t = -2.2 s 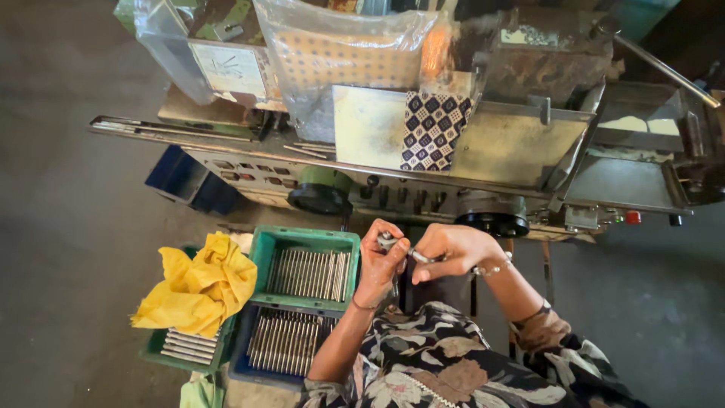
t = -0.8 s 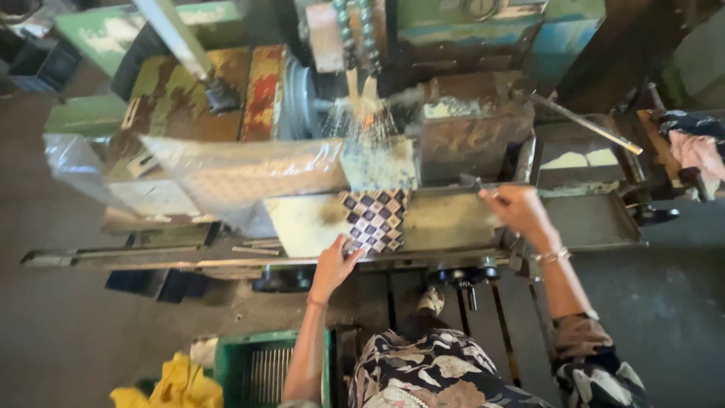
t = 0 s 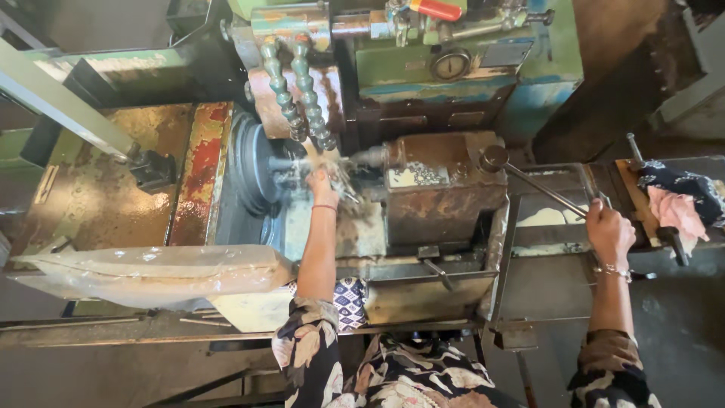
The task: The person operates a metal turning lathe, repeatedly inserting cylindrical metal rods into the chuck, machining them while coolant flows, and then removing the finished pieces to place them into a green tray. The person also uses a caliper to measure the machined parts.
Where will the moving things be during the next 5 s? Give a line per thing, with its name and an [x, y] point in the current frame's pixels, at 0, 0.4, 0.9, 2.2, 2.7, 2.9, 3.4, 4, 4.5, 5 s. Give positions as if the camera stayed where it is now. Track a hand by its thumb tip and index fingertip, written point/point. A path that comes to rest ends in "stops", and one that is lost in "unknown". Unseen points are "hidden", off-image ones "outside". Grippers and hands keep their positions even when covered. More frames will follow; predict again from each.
tailstock lever: [548, 192] [547, 191] [547, 191] [546, 187] [548, 186] [548, 189] [546, 196] [560, 206] [560, 206] hidden
steel rod: [346, 190] [344, 191] [343, 193] [336, 162] [326, 163] stops
steel rod: [328, 162] [328, 162] [320, 165] [334, 158] [323, 170] [317, 169] [316, 169] [325, 181] [270, 337] outside
ring-shaped drive dog clamp: [299, 168] [299, 168] [299, 168] hidden [295, 167] [290, 172] [289, 173] [291, 166] [264, 350] outside
small metal wrench: [603, 201] [599, 198] [596, 197] [590, 192] [590, 191] [590, 193] [596, 203] hidden hidden outside
left hand: [324, 159]/[322, 154] [321, 154]/[317, 152] [319, 159]/[318, 154] [330, 148]/[314, 145] [320, 154]/[301, 154] [314, 154]/[295, 156] [311, 155]/[293, 157] [308, 177]/[307, 181] [253, 394]/[248, 402] outside
right hand: [595, 196]/[596, 216] [597, 195]/[598, 215] [596, 197]/[596, 212] [598, 191]/[596, 199] [599, 190]/[597, 199] [594, 193]/[594, 208] [593, 210]/[596, 225] [528, 340]/[525, 349] [492, 378]/[484, 380] outside

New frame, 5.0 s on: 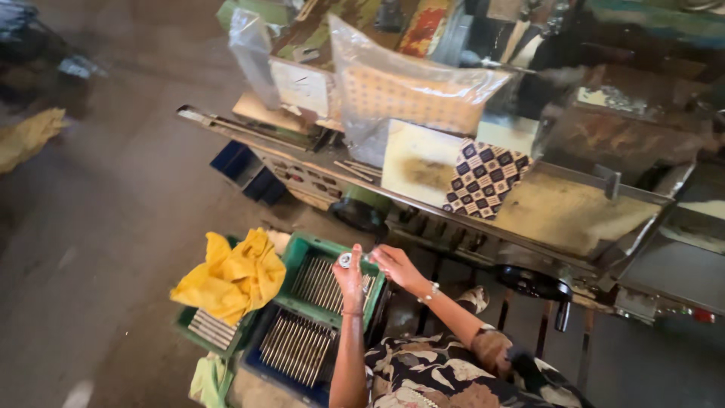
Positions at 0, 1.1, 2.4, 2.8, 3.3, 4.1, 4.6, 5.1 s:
steel rod: [347, 263] [342, 287] hidden hidden hidden hidden hidden hidden
steel rod: hidden hidden [325, 358] [326, 359] [359, 315] [380, 309] [393, 314] [393, 320]
ring-shaped drive dog clamp: [346, 261] [320, 257] [410, 295] [421, 306] [388, 289] [387, 297] [397, 307] [397, 308]
small metal wrench: [375, 254] [344, 257] [426, 302] [437, 313] [419, 297] [418, 292] [425, 315] [428, 328]
left hand: [356, 246]/[358, 259] [347, 280]/[348, 282] [330, 363]/[323, 365] [338, 364]/[332, 367] [360, 300]/[365, 296] [401, 307]/[392, 299] [416, 311]/[410, 312] [413, 317]/[409, 317]
right hand: [379, 252]/[379, 263] [336, 263]/[335, 253] [421, 304]/[423, 295] [430, 313]/[433, 305] [407, 296]/[405, 289] [426, 289]/[419, 307] [419, 319]/[432, 315] [417, 339]/[429, 338]

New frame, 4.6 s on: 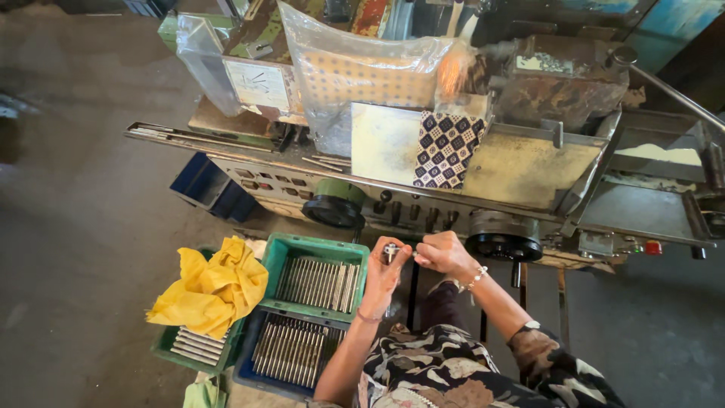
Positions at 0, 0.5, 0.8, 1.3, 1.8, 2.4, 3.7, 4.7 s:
tailstock lever: [677, 96] [677, 96] [677, 96] [677, 96] [677, 96] [677, 96] [698, 32] [687, 38]
steel rod: [389, 258] [390, 261] [394, 288] [393, 288] [378, 309] [348, 309] [486, 54] [476, 55]
ring-shaped drive dog clamp: [391, 250] [392, 247] [393, 251] [394, 252] [385, 273] [330, 288] hidden hidden
small metal wrench: [418, 254] [423, 259] [422, 270] [425, 260] [410, 272] [447, 267] outside outside
left hand: [409, 249]/[404, 253] [408, 253]/[404, 255] [409, 253]/[402, 255] [413, 248]/[407, 256] [381, 267]/[381, 272] [324, 281]/[326, 279] [492, 4]/[487, 13] [480, 3]/[477, 4]
right hand: [413, 258]/[424, 252] [415, 271]/[425, 269] [423, 293]/[437, 281] [427, 278]/[429, 287] [405, 277]/[424, 279] [436, 266]/[445, 274] outside outside

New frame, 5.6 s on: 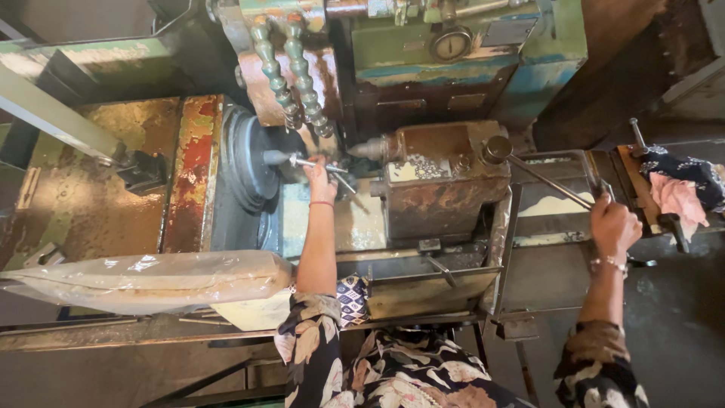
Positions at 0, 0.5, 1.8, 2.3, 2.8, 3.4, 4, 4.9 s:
tailstock lever: [552, 182] [552, 178] [552, 186] [556, 198] [556, 198] [556, 198] hidden hidden
steel rod: [322, 165] [330, 150] [313, 167] [312, 175] [303, 282] outside outside outside
steel rod: [342, 182] [344, 146] [323, 152] [322, 155] [322, 155] [322, 155] hidden hidden
ring-shaped drive dog clamp: [296, 161] [298, 143] [284, 167] [283, 170] [301, 294] outside outside outside
ring-shaped drive dog clamp: hidden [322, 138] [296, 154] [294, 158] [294, 158] [294, 158] hidden hidden
small metal wrench: [605, 190] [602, 186] [604, 197] [609, 239] [531, 268] [428, 307] outside outside
left hand: [323, 151]/[313, 150] [331, 138]/[314, 135] [308, 150]/[291, 154] [301, 149]/[295, 155] [319, 299]/[317, 307] outside outside outside
right hand: [605, 192]/[605, 211] [610, 184]/[609, 195] [599, 201]/[600, 218] [601, 248]/[615, 246] [522, 347]/[520, 362] [409, 307]/[429, 308] outside outside

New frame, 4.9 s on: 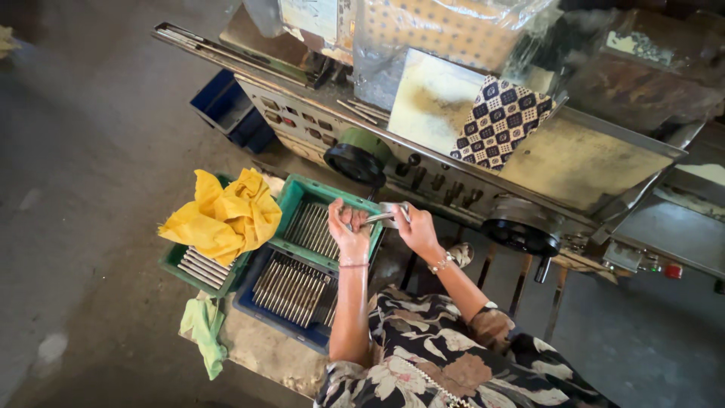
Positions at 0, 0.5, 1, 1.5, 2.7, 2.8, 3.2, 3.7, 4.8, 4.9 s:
steel rod: [373, 219] [353, 233] [340, 223] [340, 216] [329, 227] [326, 223] [359, 235] [346, 237] hidden hidden
ring-shaped drive dog clamp: [391, 213] [326, 218] [339, 218] [338, 212] [329, 226] [326, 221] [349, 207] [416, 211] [424, 235] [427, 237]
small metal wrench: [404, 213] [611, 126] [618, 116] hidden [365, 212] [361, 213] [374, 209] [443, 220] [450, 242] [452, 244]
left hand: [333, 200]/[336, 212] [340, 210]/[340, 218] [353, 211]/[353, 220] [353, 204]/[352, 215] [339, 203]/[339, 224] [336, 202]/[339, 220] [357, 212]/[363, 218] [352, 248]/[351, 242] [343, 298]/[320, 306] [344, 306]/[328, 309]
right hand: [394, 209]/[397, 212] [595, 117]/[611, 128] [602, 113]/[615, 120] [555, 130]/[553, 126] [355, 210]/[348, 211] [350, 213]/[347, 207] [366, 204]/[364, 200] [436, 218]/[434, 212] [442, 240]/[439, 235] [444, 242]/[441, 236]

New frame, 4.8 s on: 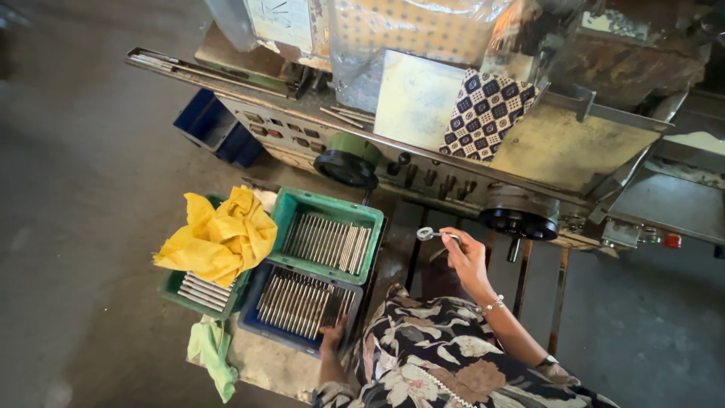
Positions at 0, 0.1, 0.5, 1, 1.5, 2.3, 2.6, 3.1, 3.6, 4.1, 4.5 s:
steel rod: hidden [341, 311] [328, 261] [355, 198] [402, 245] [402, 253] [405, 249] [435, 241] [466, 233] [576, 92] [578, 5]
ring-shaped drive dog clamp: [427, 233] [430, 235] [438, 229] [424, 210] [400, 221] [408, 234] [407, 226] [437, 233] [475, 196] [585, 85] outside
small metal wrench: [453, 238] [456, 239] [463, 233] [451, 217] [427, 222] [430, 240] [438, 233] [473, 252] [512, 215] [620, 107] [709, 82]
left hand: [352, 304]/[329, 315] [354, 313]/[338, 317] [336, 253]/[336, 257] [341, 181]/[356, 181] [406, 227]/[401, 215] [422, 234]/[416, 236] [427, 226]/[421, 226] [459, 232]/[449, 228] [495, 199]/[482, 196] [604, 89]/[593, 86] outside
right hand: [445, 237]/[441, 232] [448, 238]/[444, 233] [456, 234]/[453, 228] [443, 217]/[441, 211] [428, 222]/[420, 221] [431, 242]/[435, 235] [433, 236]/[437, 230] [460, 251]/[464, 245] [513, 238]/[507, 241] [614, 117]/[611, 123] outside

